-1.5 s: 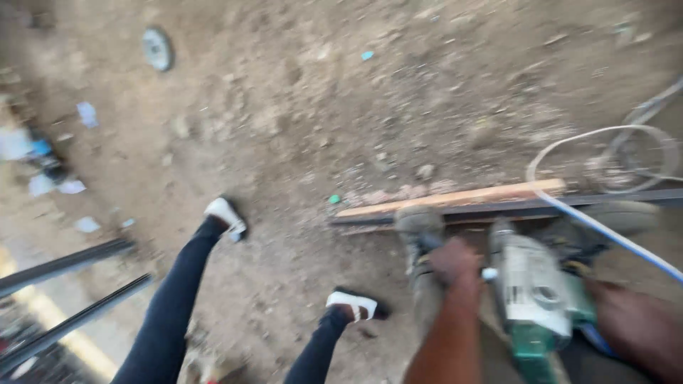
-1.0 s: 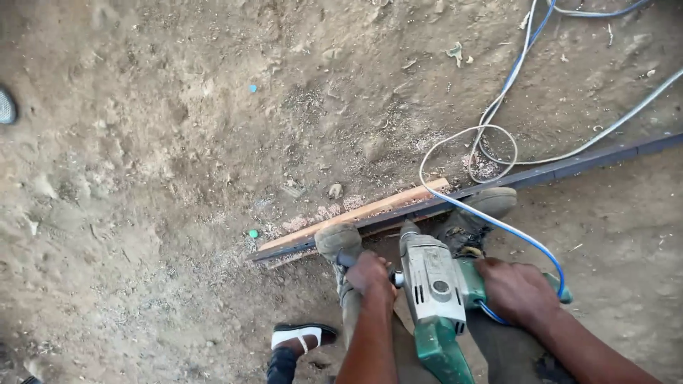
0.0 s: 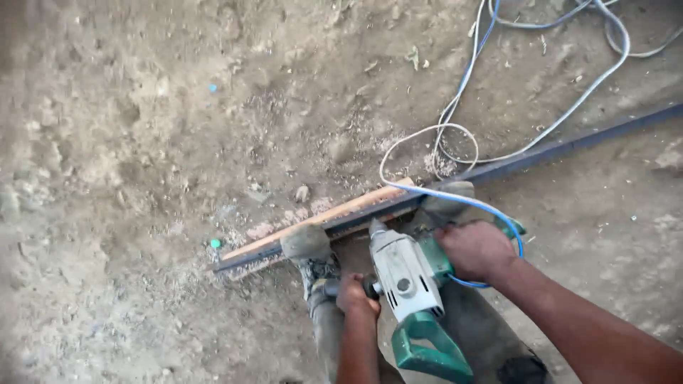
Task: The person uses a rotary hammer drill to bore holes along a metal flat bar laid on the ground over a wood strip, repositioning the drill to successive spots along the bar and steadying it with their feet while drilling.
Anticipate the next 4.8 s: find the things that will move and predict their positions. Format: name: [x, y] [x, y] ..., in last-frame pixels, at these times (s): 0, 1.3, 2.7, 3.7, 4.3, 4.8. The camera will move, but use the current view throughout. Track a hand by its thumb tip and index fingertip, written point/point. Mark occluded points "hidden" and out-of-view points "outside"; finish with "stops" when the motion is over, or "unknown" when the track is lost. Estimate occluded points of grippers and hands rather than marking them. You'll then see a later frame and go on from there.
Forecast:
green and silver corded drill: [406, 277] [419, 296] [421, 293] [425, 285] [417, 286] [450, 344]
left hand: [360, 279]/[355, 281] [363, 258]/[369, 262] [349, 292]/[344, 280] [356, 272]/[352, 270] [362, 276]/[362, 276] [377, 316]/[374, 321]
right hand: [457, 265]/[450, 257] [470, 307]/[453, 287] [473, 283]/[466, 273] [476, 277]/[469, 270] [471, 265]/[461, 255] [529, 333]/[492, 301]

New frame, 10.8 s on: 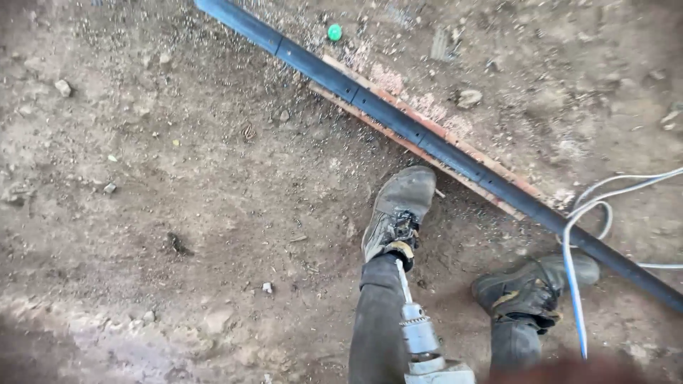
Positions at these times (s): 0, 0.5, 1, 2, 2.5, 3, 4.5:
green and silver corded drill: hidden outside [447, 382] [599, 327] [611, 330] [611, 329] [617, 331]

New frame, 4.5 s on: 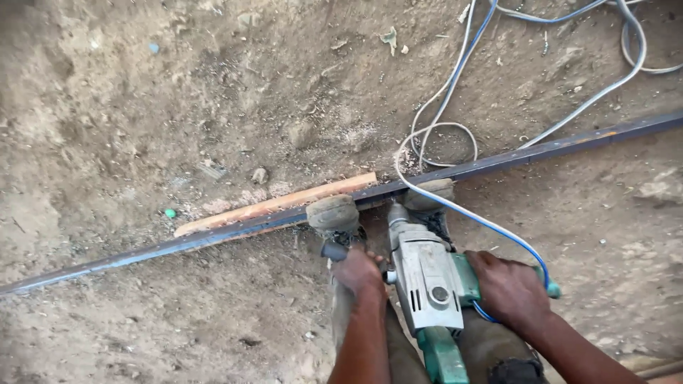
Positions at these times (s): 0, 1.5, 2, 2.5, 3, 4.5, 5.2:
green and silver corded drill: [429, 285] [425, 283] [418, 279] [423, 280] [417, 280] [398, 292] [401, 294]
left hand: [352, 248]/[345, 253] [355, 251]/[358, 254] [353, 248]/[356, 251] [354, 245]/[353, 249] [351, 249]/[349, 252] [336, 258]/[343, 267] [338, 257]/[342, 263]
right hand: [468, 282]/[463, 266] [476, 277]/[472, 262] [470, 280]/[470, 264] [472, 282]/[469, 264] [469, 279]/[466, 259] [454, 298]/[446, 281] [453, 299]/[448, 280]

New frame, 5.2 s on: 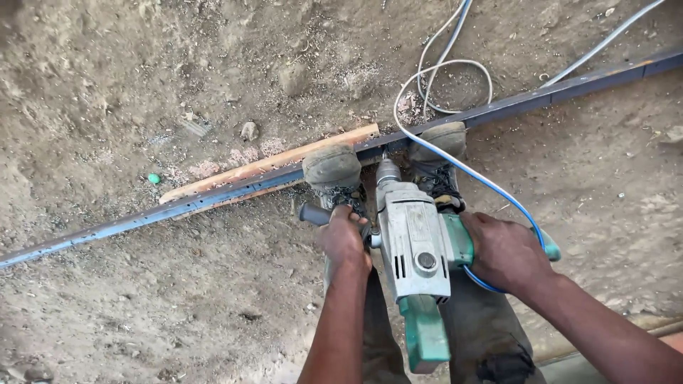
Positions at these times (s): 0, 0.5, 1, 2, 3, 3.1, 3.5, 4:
green and silver corded drill: [415, 249] [416, 250] [414, 249] [420, 242] [427, 237] [423, 234] [427, 236] [421, 238]
right hand: [474, 252]/[467, 232] [481, 254]/[465, 235] [480, 251]/[466, 231] [477, 233]/[471, 220] stops

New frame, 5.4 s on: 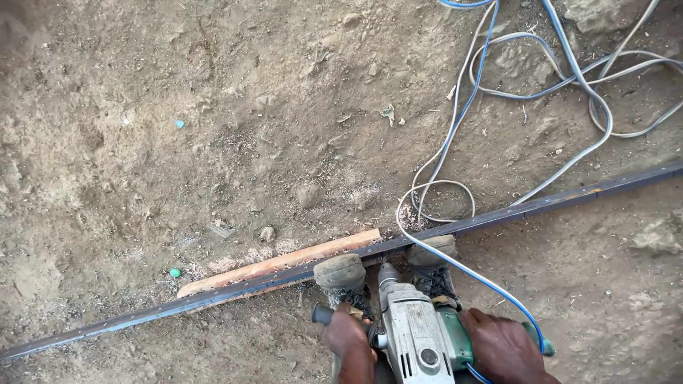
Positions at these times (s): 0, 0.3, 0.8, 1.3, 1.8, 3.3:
green and silver corded drill: [418, 341] [418, 340] [424, 343] [418, 343] [412, 340] [377, 378]
left hand: [350, 308]/[352, 308] [347, 307]/[353, 310] [351, 312]/[353, 313] [348, 311]/[349, 311] [345, 307]/[349, 312] [312, 349]/[307, 354]
right hand: [473, 344]/[466, 330] [471, 342]/[465, 329] [476, 340]/[473, 328] [469, 336]/[470, 329] [466, 329]/[464, 319] [445, 374]/[425, 350]

